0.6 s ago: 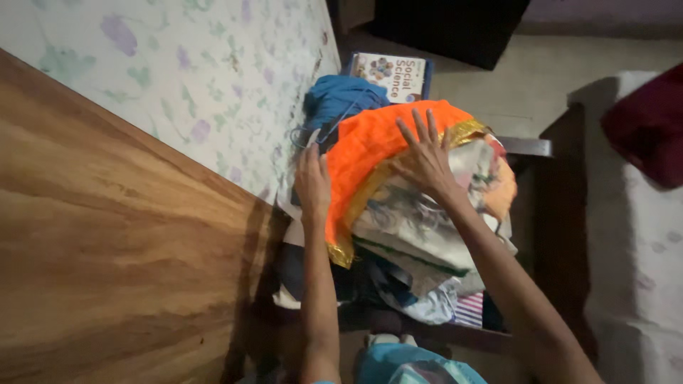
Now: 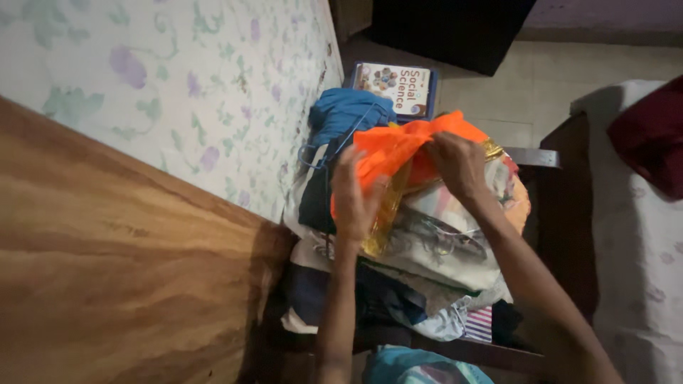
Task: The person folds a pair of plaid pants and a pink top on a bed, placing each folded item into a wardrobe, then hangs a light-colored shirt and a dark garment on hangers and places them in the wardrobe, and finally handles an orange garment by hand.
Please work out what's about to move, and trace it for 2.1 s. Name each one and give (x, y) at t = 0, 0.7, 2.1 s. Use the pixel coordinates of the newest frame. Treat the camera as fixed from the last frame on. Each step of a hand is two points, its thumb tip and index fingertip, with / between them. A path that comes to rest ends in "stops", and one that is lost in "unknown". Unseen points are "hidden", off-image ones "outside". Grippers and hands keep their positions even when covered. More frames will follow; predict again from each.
orange garment with gold trim: (397, 149) (424, 149) (380, 225)
left hand: (379, 174)/(361, 151) (312, 120)/(336, 96) (331, 199)/(345, 166)
right hand: (427, 148)/(429, 141) (548, 155)/(539, 135) (424, 304)/(409, 263)

